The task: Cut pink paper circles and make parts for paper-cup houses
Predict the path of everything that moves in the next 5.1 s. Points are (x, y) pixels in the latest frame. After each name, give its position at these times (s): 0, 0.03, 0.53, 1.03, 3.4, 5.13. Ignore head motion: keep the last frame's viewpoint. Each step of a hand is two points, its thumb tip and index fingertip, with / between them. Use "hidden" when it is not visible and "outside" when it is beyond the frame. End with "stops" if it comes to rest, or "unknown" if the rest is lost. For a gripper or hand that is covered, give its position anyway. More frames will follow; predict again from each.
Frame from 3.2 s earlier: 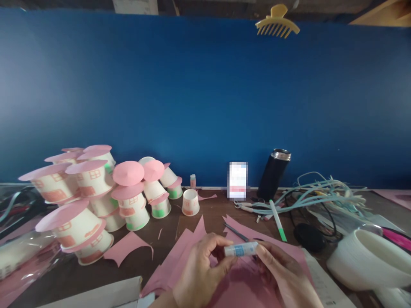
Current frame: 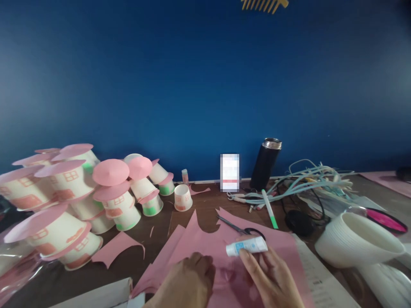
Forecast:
white and blue glue stick: (247, 246) (247, 247) (241, 252) (233, 262) (245, 276) hidden
pink paper circle (cone roof): (222, 272) (223, 273) (221, 275) (211, 269) (212, 267) (215, 265)
left hand: (205, 285)/(212, 277) (205, 285)/(211, 278) (209, 289)/(209, 280) (196, 269)/(203, 265) (200, 277)/(203, 272) (209, 290)/(208, 282)
right hand: (242, 250)/(243, 262) (242, 250)/(245, 264) (235, 254)/(235, 256) (233, 254)/(226, 263) (243, 271)/(228, 262) unknown

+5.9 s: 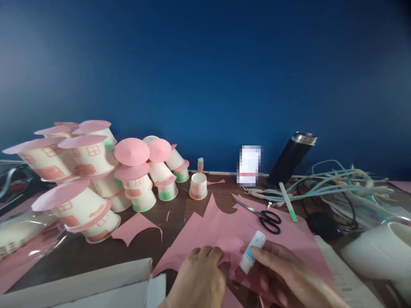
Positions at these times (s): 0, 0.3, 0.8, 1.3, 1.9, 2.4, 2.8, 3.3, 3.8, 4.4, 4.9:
white and blue glue stick: (253, 252) (254, 249) (257, 247) (245, 253) (240, 259) (243, 260) (243, 261) (256, 257) (248, 263) (239, 250) (238, 249)
left hand: (221, 277)/(226, 274) (222, 266)/(226, 256) (219, 243)/(222, 257) (221, 242)/(223, 255) (223, 250)/(225, 258) (223, 253)/(222, 260) (224, 252)/(222, 263) (225, 253)/(224, 261) (225, 253)/(226, 260) (225, 251)/(224, 261) (224, 251)/(220, 262)
right hand: (250, 245)/(249, 254) (249, 242)/(249, 252) (250, 245)/(247, 256) (240, 258)/(236, 254) (237, 263)/(236, 271) (240, 262)/(241, 273) (242, 267)/(236, 270) (250, 263)/(246, 266) (245, 270)/(241, 273) (241, 255)/(235, 256) (238, 254)/(232, 255)

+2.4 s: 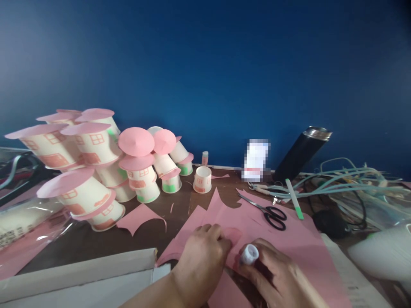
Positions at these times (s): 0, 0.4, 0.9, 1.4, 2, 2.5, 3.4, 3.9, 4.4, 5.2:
white and blue glue stick: (249, 255) (248, 255) (263, 252) (254, 258) (245, 245) (243, 243) (248, 251) (254, 244) (254, 244) (247, 249)
right hand: (246, 256)/(247, 267) (248, 262)/(241, 263) (256, 258)/(252, 261) (251, 264)/(246, 267) (247, 249)/(240, 250) (243, 249)/(237, 250) (248, 256)/(241, 248) (249, 251)/(244, 245) (248, 252)/(243, 246) (247, 258)/(242, 257)

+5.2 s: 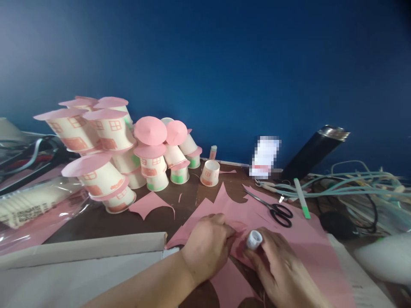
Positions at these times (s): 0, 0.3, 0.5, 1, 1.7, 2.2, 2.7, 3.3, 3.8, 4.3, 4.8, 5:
white and blue glue stick: (254, 240) (254, 247) (255, 248) (252, 238) (257, 235) (254, 242) (260, 242) (280, 223) (278, 227) (271, 222) (223, 182) (223, 182)
pink paper circle (cone roof): (238, 235) (238, 236) (238, 236) (237, 235) (238, 236) (237, 235) (238, 236) (235, 229) (237, 223) (241, 233) (263, 238) (266, 233)
left hand: (235, 235)/(233, 245) (236, 235)/(234, 245) (236, 235)/(232, 246) (234, 236)/(233, 244) (234, 236)/(234, 243) (235, 236)/(232, 244) (234, 235)/(233, 243) (230, 235)/(231, 246) (231, 228)/(228, 239) (236, 229)/(237, 239) (244, 241)/(256, 226) (239, 230)/(234, 209)
right hand: (253, 248)/(248, 247) (253, 253)/(248, 249) (254, 255)/(249, 249) (252, 245)/(247, 242) (252, 241)/(249, 235) (250, 250)/(247, 246) (257, 247)/(255, 242) (284, 215)/(280, 211) (283, 218)/(279, 207) (285, 224)/(285, 224) (266, 240)/(266, 254) (271, 239)/(276, 258)

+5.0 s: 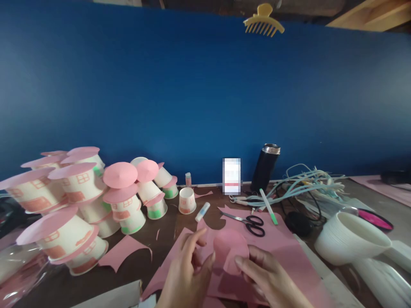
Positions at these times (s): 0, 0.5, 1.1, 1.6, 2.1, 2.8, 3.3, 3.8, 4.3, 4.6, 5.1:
pink paper circle (cone roof): (231, 250) (232, 251) (232, 251) (232, 250) (230, 251) (233, 252) (235, 259) (233, 261) (231, 257) (231, 259) (229, 246)
left hand: (211, 254)/(207, 233) (220, 254)/(214, 273) (221, 253)/(220, 278) (221, 253)/(221, 278) (227, 261)/(218, 280) (228, 262)/(219, 281) (231, 271)/(224, 282) (227, 271)/(226, 279) (227, 271)/(224, 279) (225, 269)/(224, 278) (227, 266)/(225, 267)
right hand: (234, 254)/(241, 272) (232, 256)/(237, 270) (232, 256)/(236, 269) (233, 255)/(238, 270) (230, 255)/(237, 272) (228, 256)/(226, 262) (227, 259)/(229, 264) (229, 256)/(233, 268) (226, 259)/(224, 262) (224, 257)/(226, 268) (231, 253)/(233, 263)

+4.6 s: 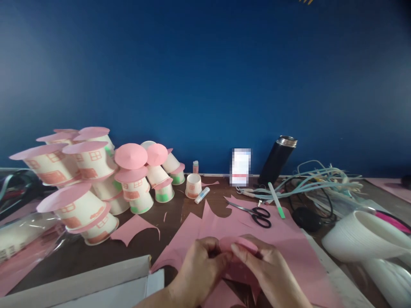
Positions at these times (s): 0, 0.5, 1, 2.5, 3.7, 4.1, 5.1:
pink paper circle (cone roof): (238, 246) (237, 233) (229, 240) (232, 263) (164, 208) (165, 212) (165, 212)
left hand: (232, 254)/(231, 261) (235, 251)/(232, 252) (233, 248)/(234, 247) (212, 246)/(228, 242) (167, 215)/(160, 215) (153, 220)/(146, 212) (198, 187)/(185, 169)
right hand: (233, 242)/(234, 253) (240, 240)/(240, 249) (233, 247)/(231, 249) (239, 253)/(232, 236) (251, 244)/(243, 239) (253, 240)/(246, 236) (254, 251)/(245, 247)

